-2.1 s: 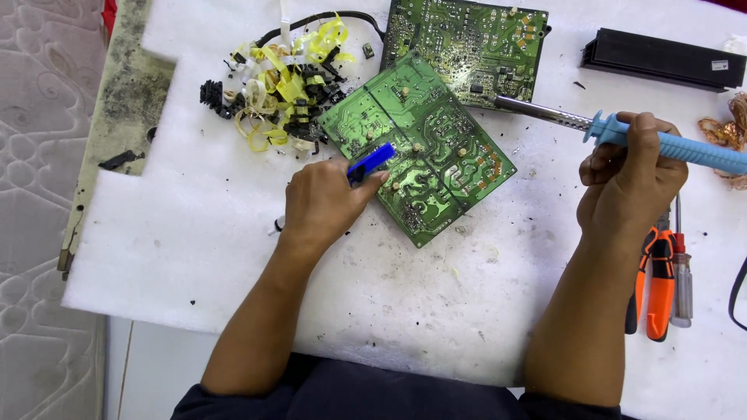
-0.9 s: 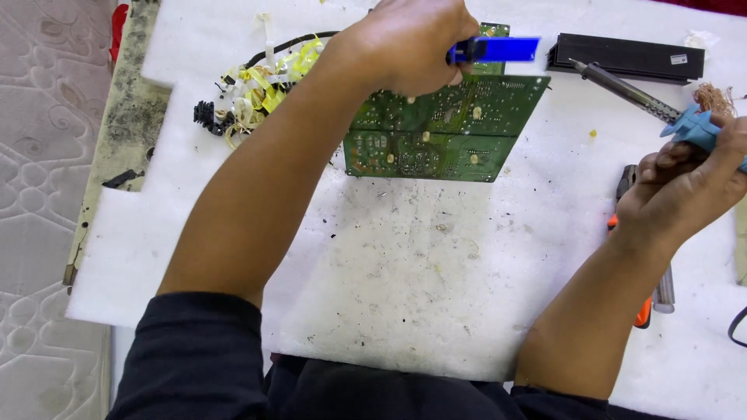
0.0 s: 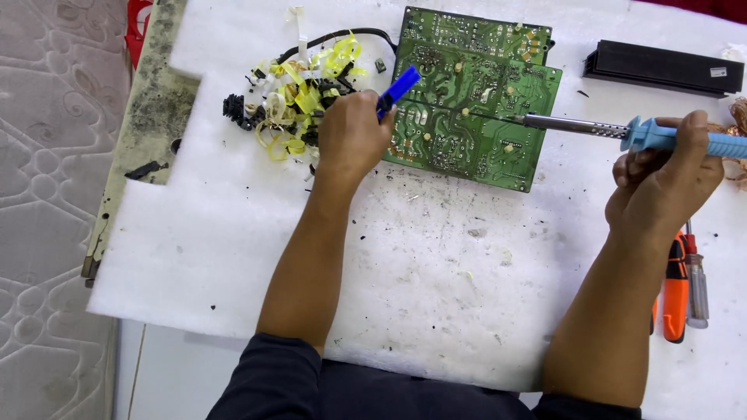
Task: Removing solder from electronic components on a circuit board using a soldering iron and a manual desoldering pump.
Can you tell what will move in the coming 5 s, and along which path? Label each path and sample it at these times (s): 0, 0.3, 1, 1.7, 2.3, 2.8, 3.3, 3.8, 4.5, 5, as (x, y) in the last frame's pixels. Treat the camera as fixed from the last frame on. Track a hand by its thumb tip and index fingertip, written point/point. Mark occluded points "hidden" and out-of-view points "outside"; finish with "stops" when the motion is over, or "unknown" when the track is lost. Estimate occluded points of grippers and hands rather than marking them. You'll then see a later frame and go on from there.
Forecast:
blue and silver desoldering pump: (364, 123) (373, 126) (385, 79) (379, 87) (385, 103) (384, 109) (392, 113) (393, 115) (398, 118) (400, 120)
soldering iron with light blue handle: (654, 136) (644, 138) (582, 146) (590, 149) (601, 155) (581, 158) (562, 157) (561, 157) (552, 166) (546, 175)
left hand: (395, 113)/(378, 116) (404, 127)/(382, 123) (409, 70)/(389, 34) (394, 76)/(365, 32) (401, 100)/(398, 70) (399, 101)/(393, 67) (407, 106)/(401, 69) (409, 109)/(403, 70) (414, 114)/(406, 75) (417, 119)/(407, 77)
right hand: (697, 117)/(658, 132) (684, 117)/(648, 134) (597, 127)/(581, 140) (602, 132)/(595, 142) (622, 139)/(614, 150) (604, 140)/(591, 154) (582, 138)/(573, 152) (581, 140)/(572, 151) (563, 146)/(559, 158) (545, 161)/(547, 165)

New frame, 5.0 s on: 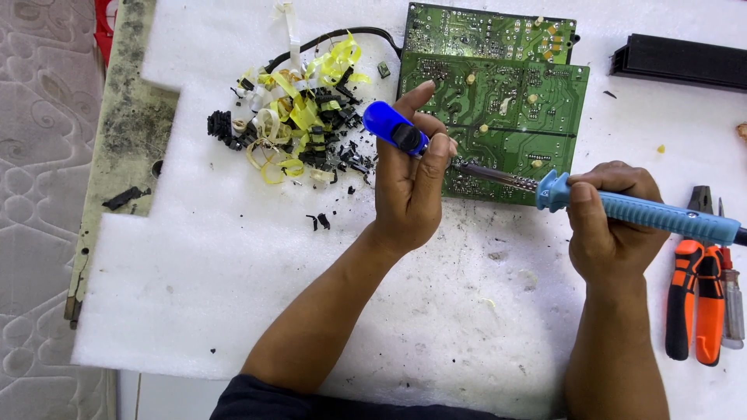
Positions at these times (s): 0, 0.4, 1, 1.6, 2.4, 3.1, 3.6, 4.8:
soldering iron with light blue handle: (580, 197) (577, 200) (576, 201) (568, 211) (589, 177) (591, 176) (591, 176) (580, 197)
right hand: (580, 181)/(582, 185) (572, 187)/(578, 186) (572, 188)/(577, 188) (552, 201)/(564, 194) (608, 154)/(600, 175) (612, 152)/(604, 174) (611, 153)/(603, 174) (570, 189)/(578, 186)

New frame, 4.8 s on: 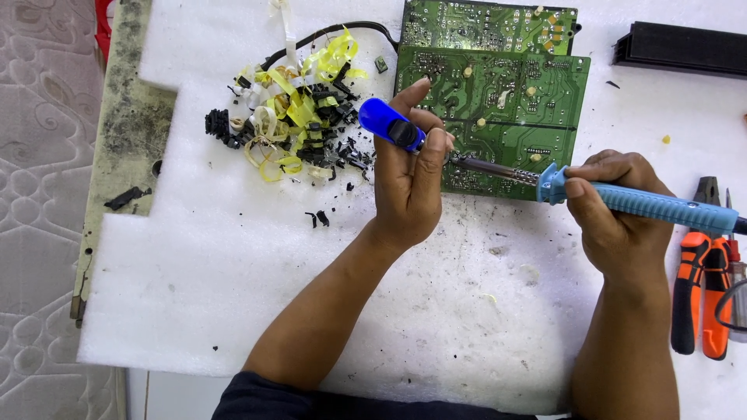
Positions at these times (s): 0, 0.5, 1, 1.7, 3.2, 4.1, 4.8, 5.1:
blue and silver desoldering pump: (413, 139) (416, 142) (416, 143) (420, 146) (356, 124) (376, 120) stops
soldering iron with light blue handle: (580, 190) (579, 193) (573, 203) (564, 213) (612, 177) (589, 176) (582, 190) (571, 202)
left hand: (436, 138)/(423, 91) (439, 142)/(425, 92) (440, 141)/(426, 93) (442, 143)/(428, 94) (339, 94)/(349, 49) (391, 112)/(385, 75) stops
right hand: (570, 182)/(578, 179) (573, 183)/(577, 181) (566, 198)/(567, 190) (554, 214)/(561, 202) (629, 154)/(619, 166) (599, 154)/(593, 167) (583, 176)/(584, 176) (561, 195)/(570, 188)

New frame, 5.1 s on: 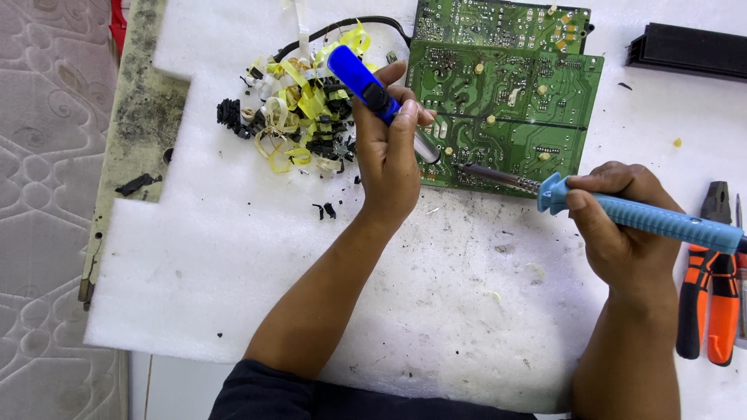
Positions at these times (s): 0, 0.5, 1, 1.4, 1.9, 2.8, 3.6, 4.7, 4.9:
blue and silver desoldering pump: (391, 112) (393, 113) (393, 117) (396, 119) (399, 120) (403, 123) (414, 134) (376, 105) (371, 103)
soldering iron with light blue handle: (580, 201) (571, 211) (564, 218) (563, 218) (564, 218) (566, 219) (667, 174) (638, 177) (633, 176)
left hand: (406, 108)/(401, 72) (410, 107)/(398, 67) (411, 113)/(411, 94) (412, 115)/(411, 93) (423, 116)/(405, 79) (424, 120)/(414, 85) (436, 131)/(446, 102) (384, 84)/(373, 56) (386, 84)/(380, 55)
right hand: (571, 193)/(580, 186) (553, 210)/(569, 197) (544, 213)/(563, 206) (542, 212)/(562, 205) (541, 220)/(561, 207) (548, 209)/(571, 209) (695, 154)/(685, 168) (660, 151)/(655, 168) (658, 151)/(650, 169)

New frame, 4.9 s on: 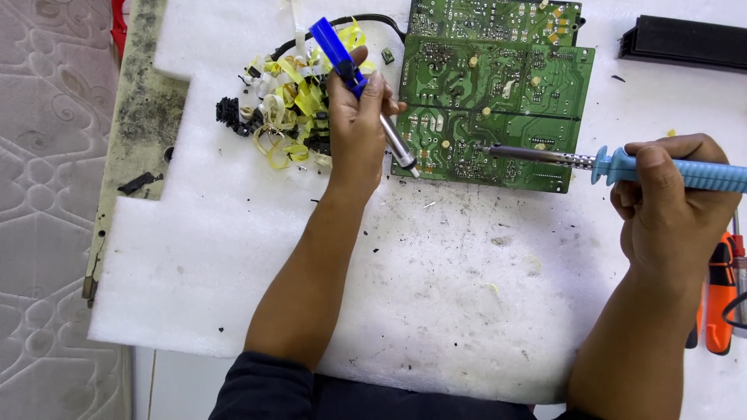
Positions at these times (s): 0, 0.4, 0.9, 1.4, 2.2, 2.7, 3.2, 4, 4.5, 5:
blue and silver desoldering pump: (368, 100) (369, 114) (364, 104) (377, 103) (398, 112) (400, 114) (407, 118) (411, 120) (426, 123) (348, 115)
soldering iron with light blue handle: (626, 167) (618, 163) (670, 148) (645, 150) (612, 150) (608, 151) (600, 160) (599, 163) (624, 159) (618, 161)
left hand: (381, 81)/(375, 53) (351, 84)/(352, 58) (374, 89)/(362, 59) (385, 95)/(378, 55) (414, 107)/(407, 68) (417, 109)/(410, 71) (425, 113)/(419, 72) (429, 116)/(422, 77) (442, 117)/(444, 83) (303, 76)/(367, 72)
right hand: (650, 142)/(642, 160) (621, 165)/(623, 137) (706, 141)/(691, 146) (694, 133)/(649, 139) (644, 131)/(617, 139) (638, 131)/(613, 142) (620, 137)/(604, 152) (621, 143)/(604, 156) (661, 139)/(638, 151) (654, 139)/(629, 150)

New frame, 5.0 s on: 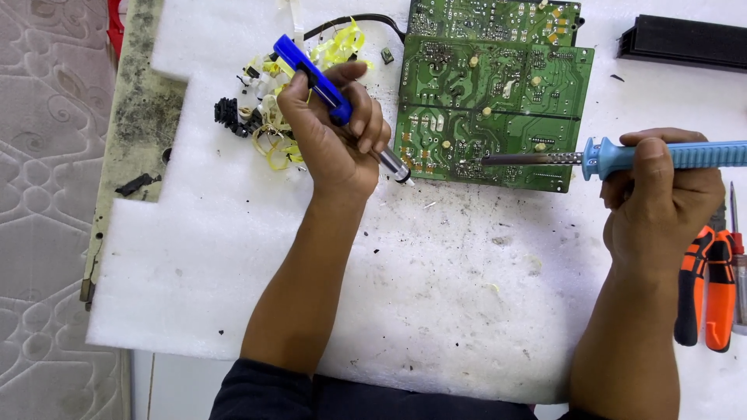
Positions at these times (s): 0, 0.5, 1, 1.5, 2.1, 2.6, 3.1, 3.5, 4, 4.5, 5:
blue and silver desoldering pump: (347, 114) (347, 114) (368, 103) (362, 113) (374, 94) (382, 101) (385, 103) (391, 107) (405, 115) (365, 105) (338, 120)
soldering iron with light blue handle: (617, 159) (620, 158) (622, 157) (618, 157) (610, 157) (606, 155) (603, 155) (602, 157) (612, 157) (631, 152) (623, 155)
left hand: (301, 76)/(365, 71) (321, 87)/(337, 57) (371, 75)/(376, 49) (341, 68)/(357, 63) (386, 76)/(368, 39) (392, 87)/(389, 57) (395, 92)/(392, 58) (403, 95)/(400, 63) (419, 107)/(419, 74) (333, 82)/(387, 78) (259, 73)/(344, 129)
right hand: (653, 135)/(628, 147) (656, 136)/(633, 146) (661, 133)/(631, 145) (656, 133)/(627, 145) (644, 132)/(620, 145) (638, 131)/(614, 144) (634, 134)/(611, 146) (626, 137)/(607, 148) (644, 133)/(620, 146) (673, 132)/(644, 143) (663, 131)/(634, 143)

